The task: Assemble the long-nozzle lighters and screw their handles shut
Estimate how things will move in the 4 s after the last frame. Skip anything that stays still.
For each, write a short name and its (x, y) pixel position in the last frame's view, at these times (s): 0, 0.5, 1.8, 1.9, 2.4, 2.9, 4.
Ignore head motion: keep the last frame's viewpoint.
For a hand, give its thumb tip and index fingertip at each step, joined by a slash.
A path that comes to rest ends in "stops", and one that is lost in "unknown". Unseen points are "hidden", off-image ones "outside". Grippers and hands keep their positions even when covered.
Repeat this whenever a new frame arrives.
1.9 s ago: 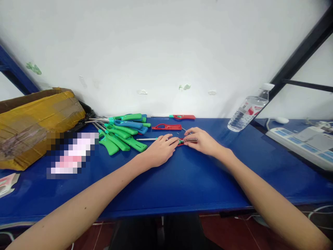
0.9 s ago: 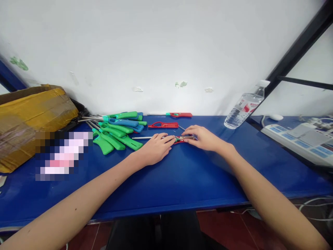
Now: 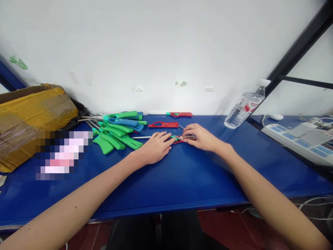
red long-nozzle lighter: (178, 140) (178, 140) (178, 140) (178, 139) (177, 140) (178, 140) (169, 140)
left hand: (170, 147)/(175, 140) (170, 147)/(176, 142) (172, 149)/(176, 142) (172, 149)/(176, 142) (172, 149)/(177, 142) (171, 149)/(176, 142) (155, 141)/(161, 139)
right hand: (184, 140)/(181, 140) (184, 141)/(184, 140) (185, 140)/(183, 140) (188, 138)/(184, 138) (193, 136)/(192, 138) (189, 135)/(187, 135) (178, 144)/(173, 143)

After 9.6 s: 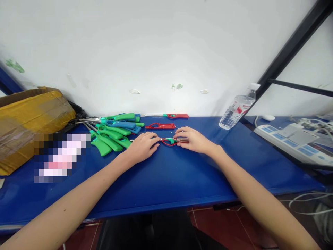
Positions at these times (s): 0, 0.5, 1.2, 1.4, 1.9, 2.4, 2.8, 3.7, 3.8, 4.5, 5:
red lighter handle cover half: (161, 126) (161, 126) (161, 126) (161, 126) (161, 126) (161, 126) (161, 126) (161, 126) (161, 127) (170, 111) (179, 127)
left hand: (159, 144)/(162, 140) (159, 145)/(163, 140) (158, 145)/(163, 140) (159, 145)/(162, 140) (158, 144)/(163, 141) (159, 145)/(163, 142) (159, 144)/(162, 140) (155, 140)/(156, 136) (154, 139)/(155, 135) (141, 118)/(151, 121) (150, 128)/(156, 132)
right hand: (178, 144)/(173, 140) (185, 143)/(179, 139) (177, 148)/(172, 142) (178, 147)/(172, 140) (183, 144)/(178, 139) (183, 143)/(180, 139) (182, 142)/(178, 139) (171, 127)/(169, 125) (168, 125)/(164, 119) (171, 115)/(173, 114) (175, 124)/(170, 117)

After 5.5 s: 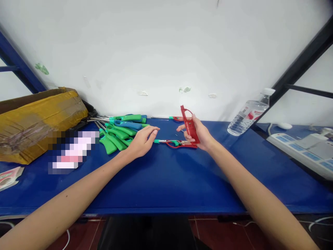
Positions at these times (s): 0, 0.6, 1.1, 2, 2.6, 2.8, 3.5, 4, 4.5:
red lighter handle cover half: (190, 126) (177, 140) (176, 142) (175, 143) (175, 144) (175, 143) (180, 144) (182, 145) (178, 141)
left hand: (157, 132)/(160, 131) (157, 139)/(163, 135) (158, 144)/(167, 140) (160, 145)/(166, 142) (161, 146)/(166, 144) (163, 147)/(167, 142) (166, 151)/(170, 145) (167, 151)/(171, 145) (167, 146)/(171, 140)
right hand: (192, 114)/(178, 121) (178, 147)/(173, 140) (177, 150)/(171, 142) (176, 148)/(169, 143) (176, 147)/(171, 143) (175, 147)/(171, 142) (185, 146)/(181, 143) (187, 150)/(184, 141) (188, 142)/(184, 140)

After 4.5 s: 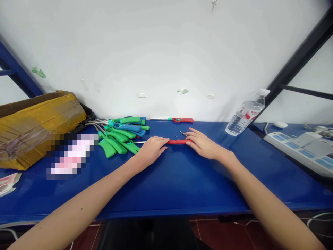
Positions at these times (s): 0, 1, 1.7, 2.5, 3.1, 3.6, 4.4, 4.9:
left hand: (166, 147)/(170, 141) (165, 144)/(167, 143) (163, 145)/(166, 142) (164, 141)/(166, 138) (158, 143)/(157, 137) (160, 144)/(157, 144) (161, 141)/(161, 139) (163, 144)/(166, 138)
right hand: (187, 143)/(183, 140) (188, 146)/(184, 144) (184, 146)/(180, 139) (186, 141)/(181, 137) (186, 141)/(182, 139) (183, 145)/(179, 142) (179, 143)/(178, 128) (176, 148)/(177, 145)

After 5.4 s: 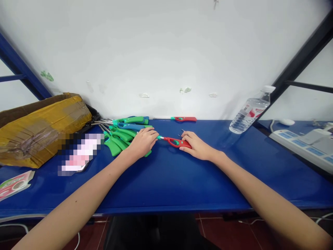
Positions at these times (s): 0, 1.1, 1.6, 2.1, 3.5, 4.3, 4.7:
red long-nozzle lighter: (174, 142) (173, 143) (172, 144) (172, 146) (171, 142) (167, 142) (166, 139)
left hand: (157, 139)/(159, 137) (162, 144)/(164, 143) (163, 145)/(164, 145) (163, 146)/(164, 146) (162, 141)/(162, 141) (158, 143)/(159, 143) (158, 140)/(158, 139)
right hand: (181, 149)/(182, 146) (180, 149)/(180, 146) (180, 151)/(179, 148) (179, 152)/(175, 148) (180, 148)/(176, 141) (182, 146)/(179, 141) (181, 143)/(179, 140)

